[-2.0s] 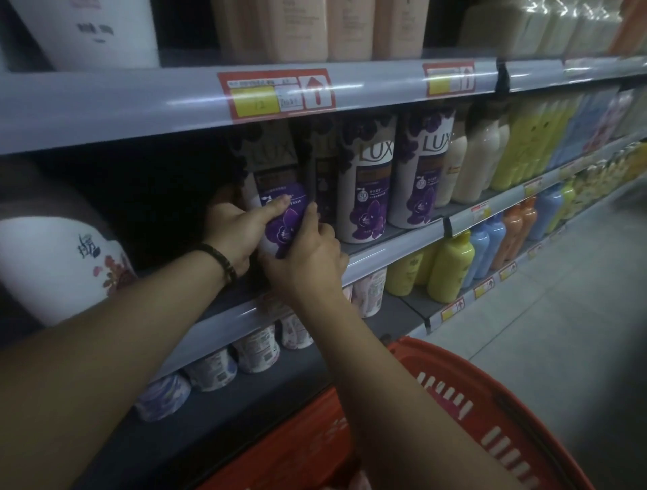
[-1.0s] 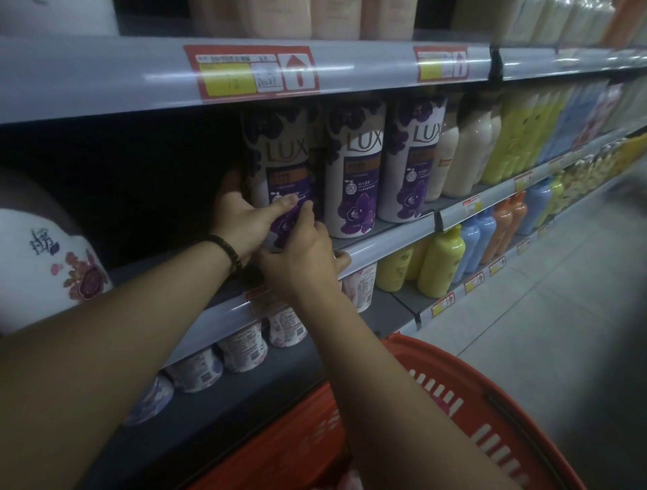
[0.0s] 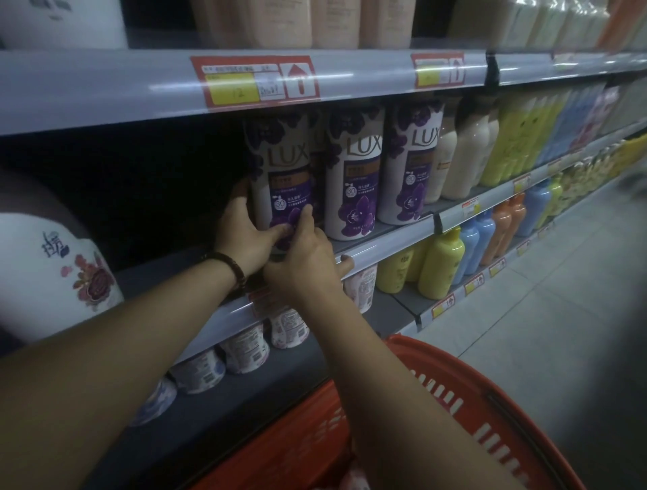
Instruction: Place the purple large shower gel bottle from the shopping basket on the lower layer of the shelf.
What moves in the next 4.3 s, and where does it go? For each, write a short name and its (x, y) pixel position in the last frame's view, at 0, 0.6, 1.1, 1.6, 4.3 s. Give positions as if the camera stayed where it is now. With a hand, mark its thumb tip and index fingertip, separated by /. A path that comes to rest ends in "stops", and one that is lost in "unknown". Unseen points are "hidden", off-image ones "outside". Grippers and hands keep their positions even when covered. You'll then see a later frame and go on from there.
left hand: (297, 223)/(261, 179) (273, 232)/(242, 206) (243, 282)/(229, 259) (264, 403)/(256, 381) unknown
right hand: (266, 257)/(314, 203) (276, 238)/(299, 227) (287, 265)/(299, 259) (314, 354)/(320, 350) outside

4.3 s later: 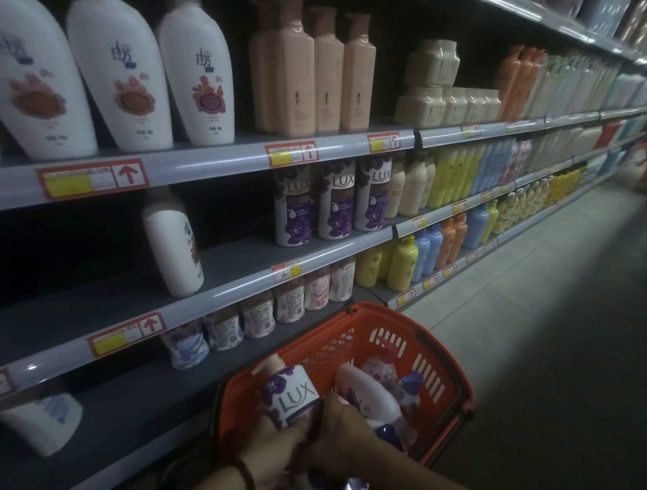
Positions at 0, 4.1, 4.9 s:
purple and white LUX shower gel bottle: (299, 412) (312, 209) (311, 210)
right hand: (285, 453)/(315, 401) (302, 228)/(318, 203) (294, 226)/(317, 196)

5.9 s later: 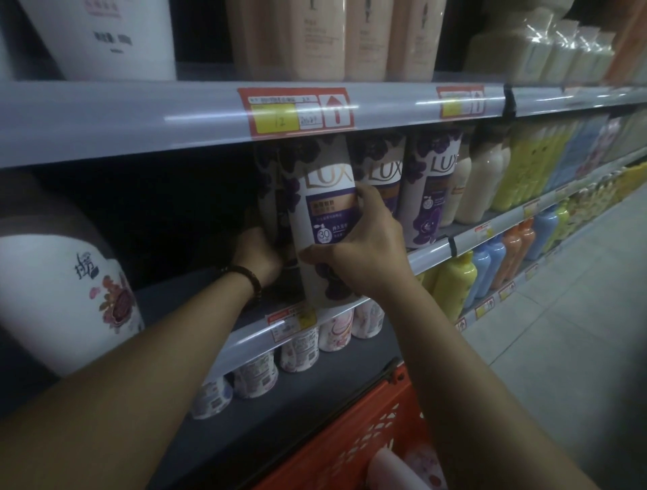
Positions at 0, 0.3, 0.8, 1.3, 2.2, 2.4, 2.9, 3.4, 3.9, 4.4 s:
purple and white LUX shower gel bottle: (327, 215) (326, 217) (296, 220) (276, 223) (304, 219) (311, 218) (311, 217) (321, 213) (329, 211) (330, 211)
left hand: (293, 243)/(277, 226) (272, 234)/(260, 220) (299, 248)/(315, 228) (289, 272)/(276, 230) (306, 261)/(270, 207) (313, 260)/(277, 198) (305, 271)/(279, 217) (315, 265)/(292, 215) stops
right hand: (301, 252)/(346, 188) (301, 252)/(347, 185) (276, 249)/(320, 173) (265, 253)/(296, 197) (290, 252)/(323, 197) (296, 248)/(329, 202) (299, 265)/(334, 223) (309, 261)/(347, 222) (319, 257)/(354, 228) (318, 256)/(355, 230)

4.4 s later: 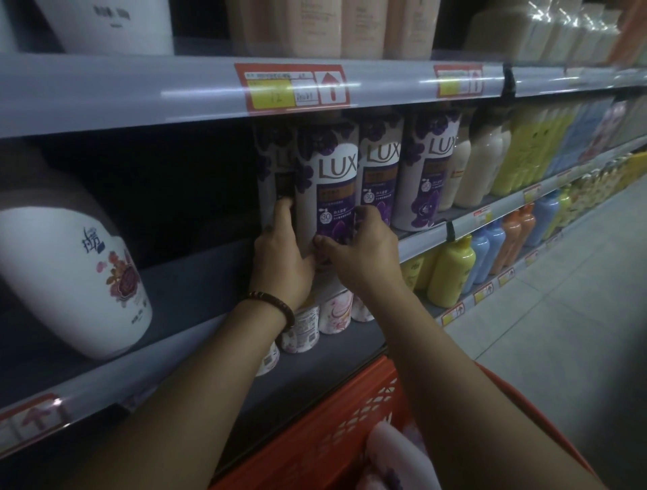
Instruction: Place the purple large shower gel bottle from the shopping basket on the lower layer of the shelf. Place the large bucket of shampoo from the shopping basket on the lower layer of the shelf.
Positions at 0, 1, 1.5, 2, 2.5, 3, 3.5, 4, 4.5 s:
left hand: (319, 245)/(295, 198) (324, 249)/(307, 236) (347, 349)/(322, 325) outside outside outside outside outside outside
right hand: (317, 237)/(353, 211) (331, 233)/(354, 227) (328, 298)/(345, 292) outside outside outside outside outside outside

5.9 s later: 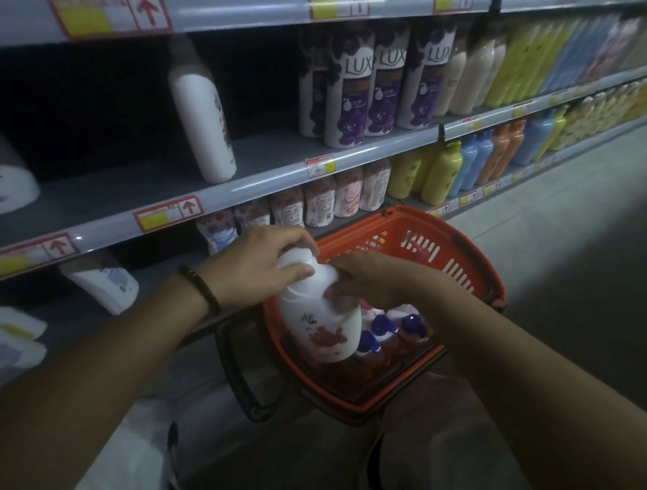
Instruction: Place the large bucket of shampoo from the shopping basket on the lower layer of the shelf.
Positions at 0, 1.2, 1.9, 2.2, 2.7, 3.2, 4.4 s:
large white shampoo jug with red flower label: (321, 315) (190, 219) (128, 163) (110, 147) (92, 125) (97, 124) (102, 122)
left hand: (311, 268)/(317, 254) (220, 228)/(210, 208) (150, 163)/(144, 158) (130, 144)/(114, 140) (124, 156)/(91, 120) (119, 136)/(89, 117) (129, 132)/(89, 120)
right hand: (325, 290)/(327, 282) (227, 168)/(239, 194) (176, 200)/(190, 160) (167, 183)/(167, 145) (144, 157)/(146, 123) (145, 153)/(144, 123) (183, 130)/(205, 120)

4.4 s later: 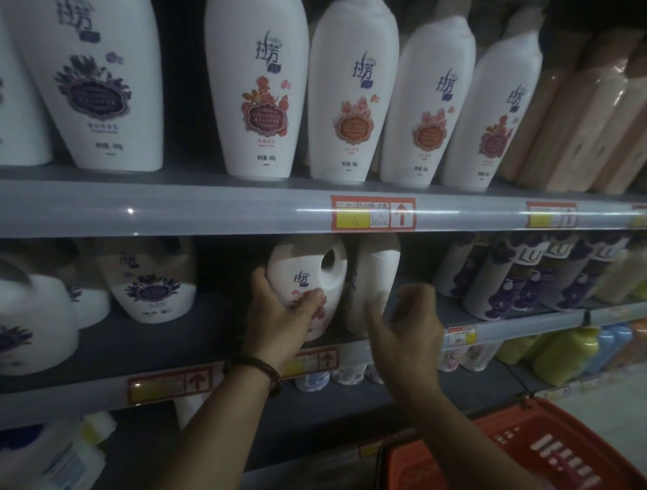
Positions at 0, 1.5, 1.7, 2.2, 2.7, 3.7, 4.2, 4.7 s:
large white shampoo jug with red flower label: (306, 283) (305, 281) (301, 281) (291, 283) (292, 283) (292, 289) stops
left hand: (318, 290)/(281, 267) (330, 280)/(271, 265) (323, 280)/(265, 264) (310, 283)/(256, 267) (311, 286)/(253, 269) (308, 307)/(261, 283) (405, 360)/(391, 346) (513, 428)/(501, 421)
right hand: (369, 299)/(395, 295) (345, 310)/(379, 270) (343, 310)/(379, 270) (329, 305)/(397, 248) (333, 306)/(395, 245) (372, 315)/(390, 294) (432, 356)/(435, 362) (527, 427)/(529, 436)

